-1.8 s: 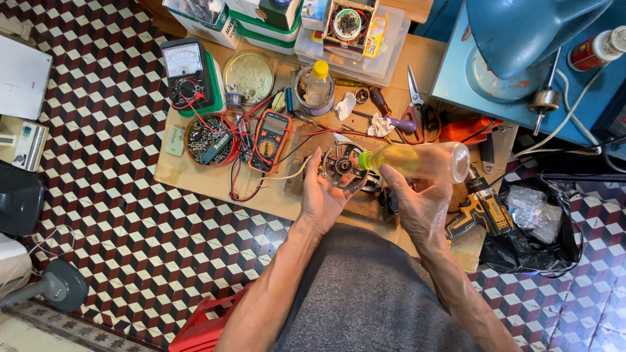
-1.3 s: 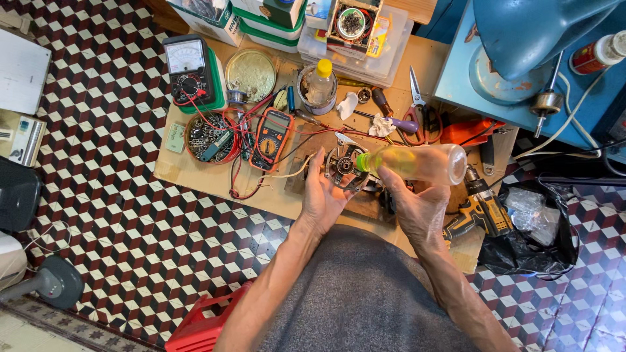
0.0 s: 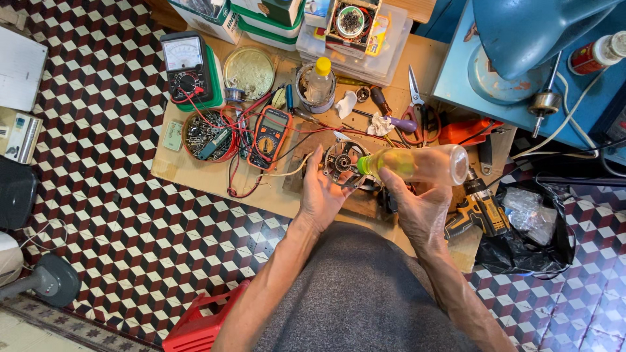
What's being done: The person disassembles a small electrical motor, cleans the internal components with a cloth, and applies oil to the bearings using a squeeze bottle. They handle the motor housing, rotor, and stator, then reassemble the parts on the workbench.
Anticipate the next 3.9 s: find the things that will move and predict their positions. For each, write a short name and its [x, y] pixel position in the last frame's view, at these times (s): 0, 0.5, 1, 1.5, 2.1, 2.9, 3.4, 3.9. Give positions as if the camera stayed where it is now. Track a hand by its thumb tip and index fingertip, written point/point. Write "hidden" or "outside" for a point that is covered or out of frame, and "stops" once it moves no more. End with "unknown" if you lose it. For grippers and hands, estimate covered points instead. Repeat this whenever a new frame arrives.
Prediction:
clear oil squeeze bottle with green cap: [416, 164] [418, 161] [414, 163] [420, 163] [413, 159] [408, 165] [409, 171] [413, 182]
right hand: [384, 171]/[406, 153] [386, 168]/[410, 148] [384, 169]/[405, 152] [387, 169]/[411, 152] [382, 165]/[407, 148] [378, 174]/[400, 155] [379, 179]/[401, 160] [382, 188]/[405, 170]

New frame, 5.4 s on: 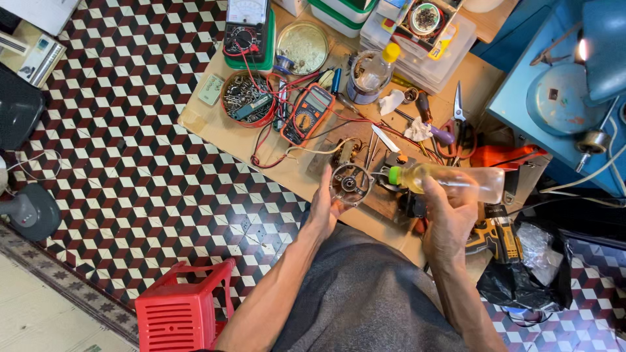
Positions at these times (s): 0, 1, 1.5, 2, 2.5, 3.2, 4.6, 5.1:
clear oil squeeze bottle with green cap: [448, 182] [474, 185] [484, 186] [510, 218] [519, 205] [506, 168] [487, 183] [511, 193]
round metal motor end cap: [349, 184] [313, 162] stops
grey metal motor housing with bracket: [388, 176] [388, 176] [388, 176] [395, 162] [396, 145] [417, 141] [409, 145] [404, 138]
left hand: [326, 168]/[349, 172] [296, 147]/[304, 165] [295, 173]/[301, 185] [407, 175]/[381, 150] [382, 124]/[390, 140] [389, 126]/[414, 135] [382, 132]/[406, 136] [374, 134]/[403, 128]
right hand: [428, 180]/[445, 170] [462, 181]/[467, 174] [475, 183]/[477, 175] [509, 214]/[503, 206] [514, 198]/[513, 190] [478, 161]/[505, 157] [463, 182]/[493, 170] [519, 192]/[507, 182]

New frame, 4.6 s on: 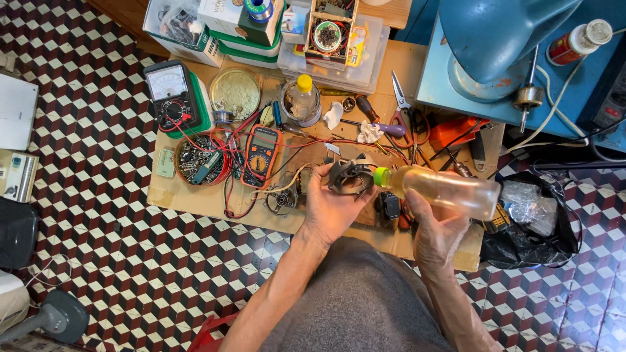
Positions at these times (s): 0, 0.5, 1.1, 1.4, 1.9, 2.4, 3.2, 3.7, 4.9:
clear oil squeeze bottle with green cap: [438, 190] [469, 188] [452, 177] [451, 172] [470, 156] [465, 138] [442, 135] [439, 113] [475, 173]
grey metal motor housing with bracket: [351, 177] [344, 170] [338, 164] [343, 163] [365, 129] [382, 119] [375, 128] [368, 151] [410, 158]
left hand: [329, 165]/[353, 162] [321, 171]/[349, 154] [311, 162]/[358, 150] [322, 164]/[357, 153] [340, 151]/[349, 122] [350, 142]/[357, 115] [343, 149]/[354, 129] [348, 134]/[372, 144] [408, 127]/[422, 162]
right hand: [414, 196]/[440, 174] [473, 188]/[465, 174] [457, 178]/[445, 167] [453, 172]/[441, 164] [456, 159]/[465, 149] [439, 142]/[461, 129] [407, 145]/[436, 121] [406, 134]/[421, 114] [443, 170]/[459, 161]

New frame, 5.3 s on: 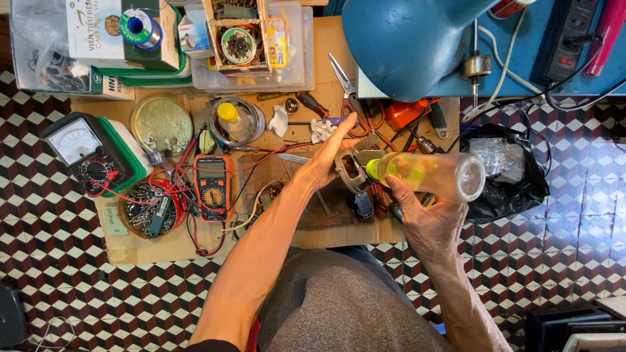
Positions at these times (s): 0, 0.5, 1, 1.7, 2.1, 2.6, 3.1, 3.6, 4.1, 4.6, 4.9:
left hand: [349, 115]/[378, 148] [347, 116]/[373, 152] [344, 120]/[373, 153] [343, 119]/[373, 151] [341, 119]/[373, 151] [341, 119]/[372, 150] [340, 120]/[369, 151] [341, 119]/[375, 149] [340, 119]/[374, 149] stops
right hand: [391, 179]/[406, 164] [387, 183]/[404, 166] [385, 182]/[401, 166] [384, 180]/[398, 164] [384, 180]/[398, 164] [384, 179]/[398, 163] [384, 179]/[398, 162] [381, 184]/[398, 164] [387, 184]/[405, 164] [383, 180]/[400, 163] [380, 185]/[393, 166]

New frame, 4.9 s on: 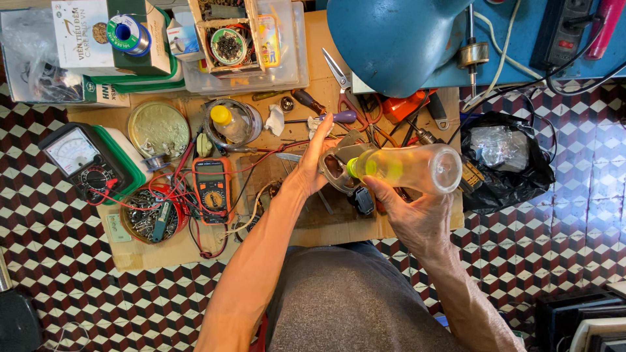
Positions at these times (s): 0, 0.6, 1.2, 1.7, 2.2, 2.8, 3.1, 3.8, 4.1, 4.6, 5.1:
clear oil squeeze bottle with green cap: [407, 168] [409, 169] [416, 168] [415, 167] [427, 159] [418, 156] [351, 155] [315, 161] [315, 167] [327, 159] [316, 160]
grey metal motor housing with bracket: [343, 164] [344, 165] [347, 165] [347, 164] [343, 162] [294, 169] [236, 172] [196, 165] [194, 166] [219, 170] [221, 173]
left hand: [325, 115]/[361, 143] [327, 114]/[366, 142] [330, 113]/[368, 141] [330, 114]/[369, 141] [329, 130]/[351, 139] [265, 152]/[300, 147] [187, 176]/[230, 146] [154, 187]/[181, 151] [145, 192]/[175, 148] [175, 191]/[202, 153] [179, 192]/[209, 157]
right hand: [371, 181]/[384, 162] [374, 178]/[384, 162] [380, 176]/[393, 158] [379, 177]/[390, 160] [395, 168]/[424, 145] [413, 155]/[409, 140] [363, 137]/[346, 149] [326, 144]/[308, 158] [328, 148]/[315, 148] [318, 171]/[318, 142] [298, 171]/[312, 146]

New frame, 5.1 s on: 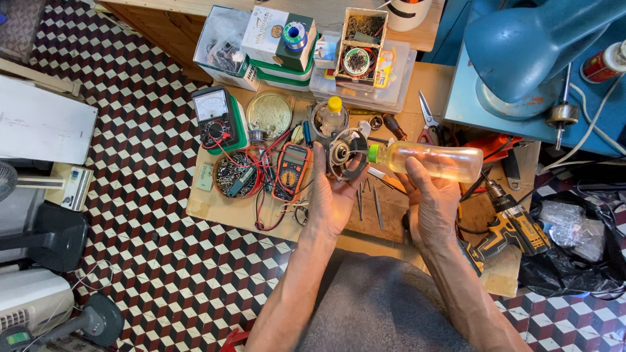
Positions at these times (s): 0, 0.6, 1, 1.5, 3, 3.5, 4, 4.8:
clear oil squeeze bottle with green cap: [427, 161] [427, 161] [427, 162] [426, 161] [403, 189] [415, 183] [442, 173] [411, 127]
grey metal motor housing with bracket: [345, 154] [344, 156] [344, 156] [346, 157] [347, 157] [351, 152] [319, 156] [230, 242]
left hand: [317, 150]/[337, 143] [315, 154]/[335, 146] [313, 153]/[336, 144] [315, 155]/[338, 144] [318, 151]/[334, 141] [320, 149]/[340, 138] [290, 154]/[314, 142] [194, 250]/[222, 221]
right hand: [412, 163]/[426, 152] [410, 166]/[422, 152] [409, 168]/[425, 153] [407, 167]/[419, 151] [373, 197]/[407, 166] [383, 193]/[423, 163] [448, 168]/[431, 171] [423, 115]/[402, 128]

